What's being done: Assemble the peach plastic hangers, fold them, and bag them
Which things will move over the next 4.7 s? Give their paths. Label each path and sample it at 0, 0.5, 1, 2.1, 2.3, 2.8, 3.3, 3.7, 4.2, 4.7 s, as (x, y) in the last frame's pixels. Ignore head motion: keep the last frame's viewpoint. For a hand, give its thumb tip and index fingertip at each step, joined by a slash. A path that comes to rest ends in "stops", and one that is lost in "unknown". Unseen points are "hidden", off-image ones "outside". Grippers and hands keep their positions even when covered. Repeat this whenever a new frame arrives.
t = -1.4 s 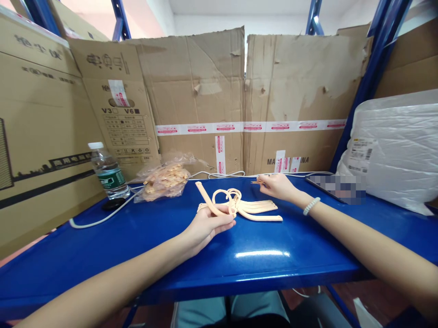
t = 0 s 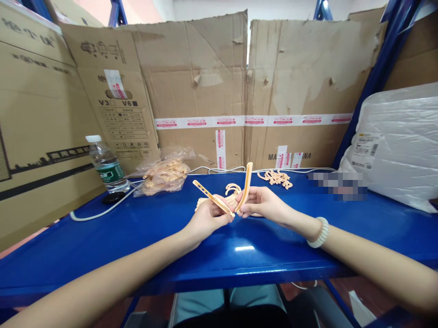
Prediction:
peach plastic hanger: (224, 209) (228, 213) (230, 211) (234, 216) (235, 213) (233, 197) (233, 189) stops
peach plastic hanger: (237, 205) (237, 205) (237, 205) (237, 205) (236, 207) (234, 193) (233, 186) stops
stack of peach plastic hangers: (238, 198) (238, 198) (238, 198) (238, 198) (236, 200) (234, 188) (233, 182) stops
left hand: (239, 219)/(229, 208) (239, 221)/(235, 211) (238, 217)/(235, 209) (205, 217)/(202, 216) (207, 218)/(204, 217) (206, 198)/(207, 202) (203, 198)/(211, 194) (208, 200)/(212, 195) (205, 200)/(211, 196) (208, 204)/(214, 200)
right hand: (238, 211)/(237, 201) (238, 217)/(236, 208) (234, 214)/(232, 206) (269, 225)/(271, 218) (268, 220)/(272, 216) (262, 198)/(263, 197) (260, 186)/(260, 188) (268, 174)/(273, 183) (290, 167)/(290, 174) (280, 163)/(280, 169)

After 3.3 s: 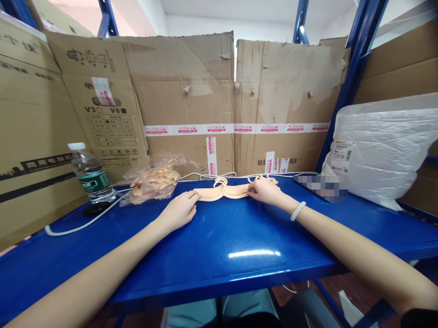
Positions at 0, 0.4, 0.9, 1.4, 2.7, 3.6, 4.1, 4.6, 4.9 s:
left hand: (194, 205)/(202, 201) (198, 207)/(203, 201) (196, 207)/(202, 202) (199, 211)/(205, 207) (212, 216)/(217, 220) (205, 206)/(210, 202) stops
right hand: (250, 191)/(251, 193) (257, 179)/(262, 188) (278, 172)/(277, 178) (268, 168)/(268, 174) (257, 188)/(253, 191) (270, 182)/(264, 181) (264, 188)/(256, 189) (261, 189)/(257, 191) (260, 190)/(257, 191)

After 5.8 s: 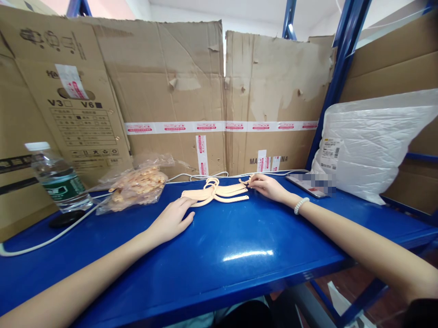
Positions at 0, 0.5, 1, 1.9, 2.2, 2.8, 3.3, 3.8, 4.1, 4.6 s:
peach hooked hanger end piece: hidden (256, 178) (258, 175) (253, 169) (256, 171) (253, 186) stops
right hand: (252, 187)/(248, 189) (256, 177)/(252, 180) (259, 173)/(257, 172) (253, 180)/(256, 178) (248, 187)/(251, 186) (245, 197)/(248, 196) stops

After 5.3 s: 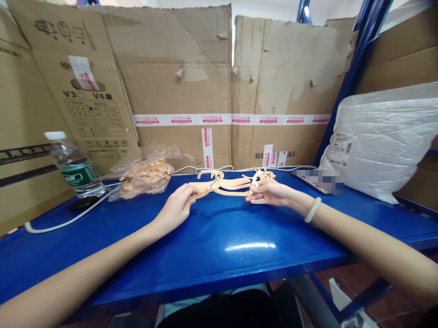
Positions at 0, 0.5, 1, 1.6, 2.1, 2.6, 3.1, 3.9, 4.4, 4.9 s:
peach plastic hanger: (213, 189) (216, 185) (208, 179) (213, 205) (217, 208) stops
peach hooked hanger end piece: (256, 179) (262, 174) (262, 167) (263, 196) (270, 202) stops
left hand: (193, 198)/(199, 198) (196, 197)/(204, 197) (200, 198)/(200, 195) (190, 208)/(191, 209) (191, 216)/(194, 217) (187, 217)/(187, 218) (186, 216)/(184, 219) (181, 214)/(181, 215) (182, 212)/(179, 214) (180, 212)/(177, 214)
right hand: (249, 190)/(252, 190) (247, 187)/(253, 186) (251, 177)/(252, 174) (267, 198)/(263, 196) (271, 207)/(272, 203) (271, 203)/(273, 202) (270, 203)/(272, 201) (273, 203)/(275, 201) stops

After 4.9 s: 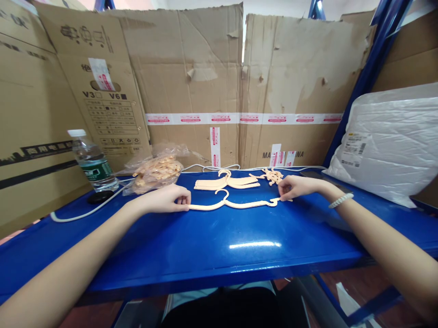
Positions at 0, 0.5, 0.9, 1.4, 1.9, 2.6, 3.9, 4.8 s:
left hand: (189, 208)/(186, 209) (191, 205)/(188, 208) (192, 200)/(191, 204) (200, 192)/(205, 186) (199, 192)/(201, 193) (196, 193)/(204, 189) stops
right hand: (280, 201)/(284, 199) (279, 200)/(285, 199) (273, 189)/(280, 192) (271, 175)/(272, 176) (268, 177)/(273, 180) (272, 175)/(276, 173) (260, 185)/(265, 182) (258, 184)/(266, 182)

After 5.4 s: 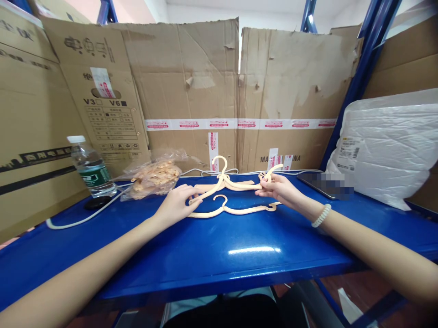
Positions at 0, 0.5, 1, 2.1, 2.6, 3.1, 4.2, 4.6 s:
peach plastic hanger: (222, 183) (221, 197) (226, 208) (224, 209) (230, 205) stops
peach hooked hanger end piece: (276, 204) (276, 204) (276, 204) hidden hidden hidden (277, 208) (285, 210)
peach hooked hanger end piece: (270, 171) (274, 183) (279, 203) hidden hidden hidden hidden (277, 200)
left hand: (200, 198)/(204, 196) (187, 207)/(190, 211) (193, 224)/(193, 225) (191, 219)/(191, 215) (197, 214)/(196, 213) (195, 215)/(196, 213) (195, 211)/(196, 213) (195, 211)/(196, 213)
right hand: (258, 184)/(262, 182) (279, 181)/(276, 177) (284, 207)/(281, 205) (259, 220)/(252, 209) (260, 212)/(256, 206) (260, 213)/(257, 207) (259, 209)/(257, 204) (267, 215)/(260, 203)

